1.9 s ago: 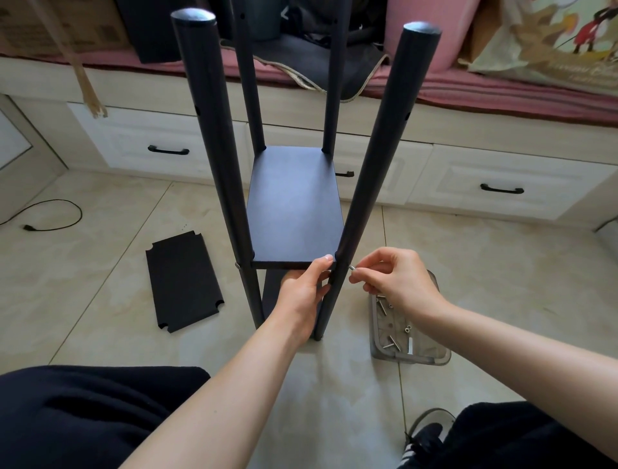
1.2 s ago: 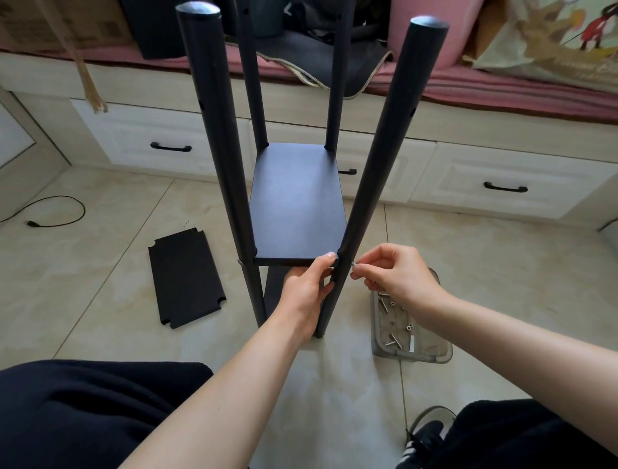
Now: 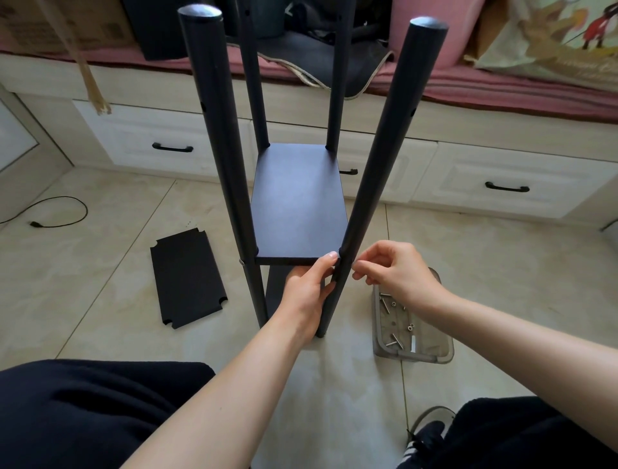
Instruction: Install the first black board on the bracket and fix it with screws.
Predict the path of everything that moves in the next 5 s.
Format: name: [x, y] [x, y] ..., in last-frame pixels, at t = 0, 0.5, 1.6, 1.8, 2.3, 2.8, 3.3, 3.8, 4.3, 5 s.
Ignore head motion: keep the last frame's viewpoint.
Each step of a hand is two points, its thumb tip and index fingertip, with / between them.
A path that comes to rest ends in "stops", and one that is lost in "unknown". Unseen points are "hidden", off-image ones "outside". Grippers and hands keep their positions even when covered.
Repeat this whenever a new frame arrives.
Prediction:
black four-post shelf rack: [298, 203] [296, 203] [301, 201] [310, 204] [323, 205] [329, 203] [339, 203] [341, 202] [338, 204] [324, 200]
left hand: [334, 252]/[342, 250] [330, 252]/[337, 250] [351, 269]/[338, 232] [347, 280]/[336, 243] [347, 276]/[334, 250] [349, 275]/[338, 244] [354, 271]/[341, 242] [357, 272]/[343, 242] [357, 273]/[345, 243] [354, 275]/[344, 249]
right hand: [353, 264]/[358, 267] [346, 263]/[341, 229] [332, 240]/[325, 256] [340, 245]/[332, 261] [437, 296]/[432, 299] [416, 330]/[412, 332] [406, 327]/[407, 324] [412, 326]/[408, 322] [418, 310]/[410, 310] [348, 274]/[342, 278]

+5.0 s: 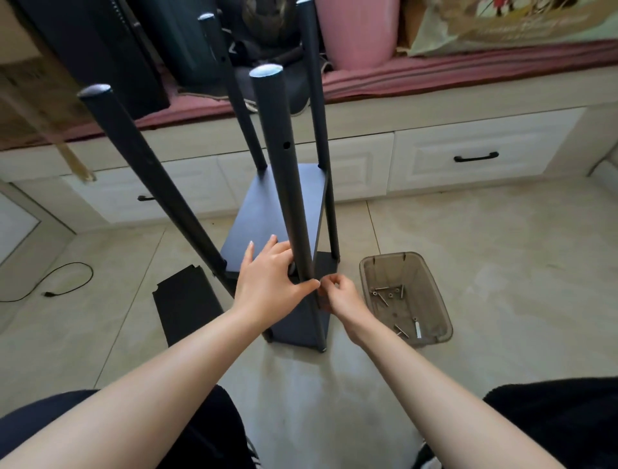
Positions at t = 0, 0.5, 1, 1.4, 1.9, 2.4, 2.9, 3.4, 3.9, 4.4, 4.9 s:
black four-post shelf rack: [275, 215] [239, 204] [178, 237] [163, 266] [173, 284] [181, 293] [183, 290] stops
small metal nut: hidden hidden hidden hidden hidden hidden hidden [218, 323] [197, 328] hidden hidden
left hand: [317, 276]/[306, 254] [268, 255]/[254, 216] [178, 284]/[171, 250] [169, 314]/[160, 287] [180, 329]/[171, 307] [188, 342]/[180, 332] [185, 340]/[152, 343] [183, 345]/[193, 305] [186, 341]/[192, 309] stops
right hand: [323, 277]/[318, 281] [294, 260]/[288, 264] [233, 273]/[230, 277] [214, 286]/[212, 292] [215, 299]/[218, 304] [217, 306]/[219, 311] [219, 306]/[220, 310] [215, 318]/[217, 321] [202, 329]/[197, 326] [186, 331]/[183, 328] [189, 335]/[185, 332]

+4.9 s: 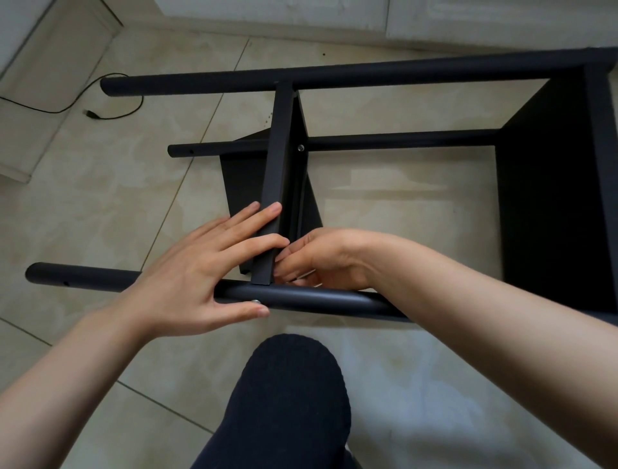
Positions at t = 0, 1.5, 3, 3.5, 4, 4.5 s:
left hand: [273, 304]/[287, 234] [273, 305]/[286, 226] [273, 303]/[279, 218] stops
right hand: [273, 276]/[268, 273] [273, 277]/[269, 280] [270, 277]/[269, 284] [268, 280]/[279, 285] [270, 278]/[274, 284] [272, 277]/[273, 282]

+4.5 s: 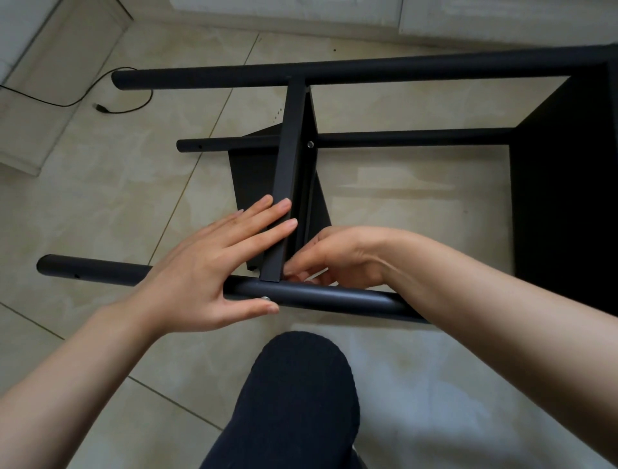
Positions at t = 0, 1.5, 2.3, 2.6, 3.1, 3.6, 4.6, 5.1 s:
left hand: [282, 299]/[291, 215] [282, 300]/[291, 214] [282, 299]/[291, 213] [283, 300]/[291, 215] [282, 299]/[291, 215] [282, 298]/[290, 214] [194, 291]/[194, 288] [195, 266]/[197, 261]
right hand: [281, 273]/[282, 279] [279, 277]/[287, 281] [278, 277]/[288, 282] [282, 276]/[280, 280] [284, 279]/[292, 279] [281, 277]/[281, 283] [326, 296]/[311, 275] [333, 291]/[317, 271]

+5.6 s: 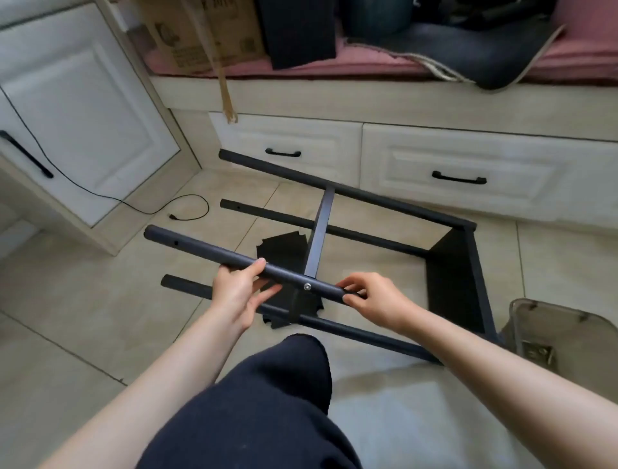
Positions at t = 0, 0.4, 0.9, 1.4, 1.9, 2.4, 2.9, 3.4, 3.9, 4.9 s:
black four-post shelf rack: [316, 242] [363, 216] [447, 229] [460, 236] [464, 224] [460, 226] [474, 233] [453, 230] [450, 231] [458, 232]
silver screw: [307, 287] [353, 261] [397, 307] [359, 309] hidden hidden hidden hidden hidden hidden
left hand: [262, 264]/[248, 257] [318, 203]/[299, 190] [388, 223]/[367, 194] [378, 238]/[380, 199] [358, 208]/[360, 160] [331, 203]/[328, 151] [402, 247]/[379, 262] [517, 318]/[531, 243] [479, 283]/[523, 232] [560, 304]/[520, 237]
right hand: [342, 295]/[334, 287] [394, 282]/[388, 271] [586, 203]/[591, 194] [602, 161]/[600, 166] outside/[615, 181] [601, 229]/[601, 201] outside/[614, 208] outside outside outside/[606, 218]

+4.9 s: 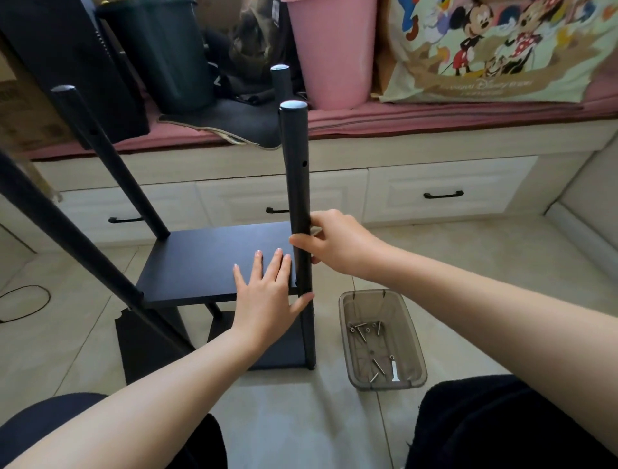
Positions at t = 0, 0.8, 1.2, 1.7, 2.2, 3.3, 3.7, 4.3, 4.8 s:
left hand: [311, 290]/[286, 251] [311, 290]/[290, 258] [309, 293]/[290, 273] [308, 294]/[289, 279] [315, 288]/[295, 250] [296, 284]/[294, 295] [296, 280]/[294, 287] stops
right hand: [288, 234]/[291, 233] [370, 333]/[371, 339] [357, 333]/[366, 340] [366, 336]/[359, 335] [357, 309]/[357, 302] [322, 305]/[322, 313] [326, 296]/[323, 309] [317, 290]/[318, 303] [317, 296]/[320, 304]

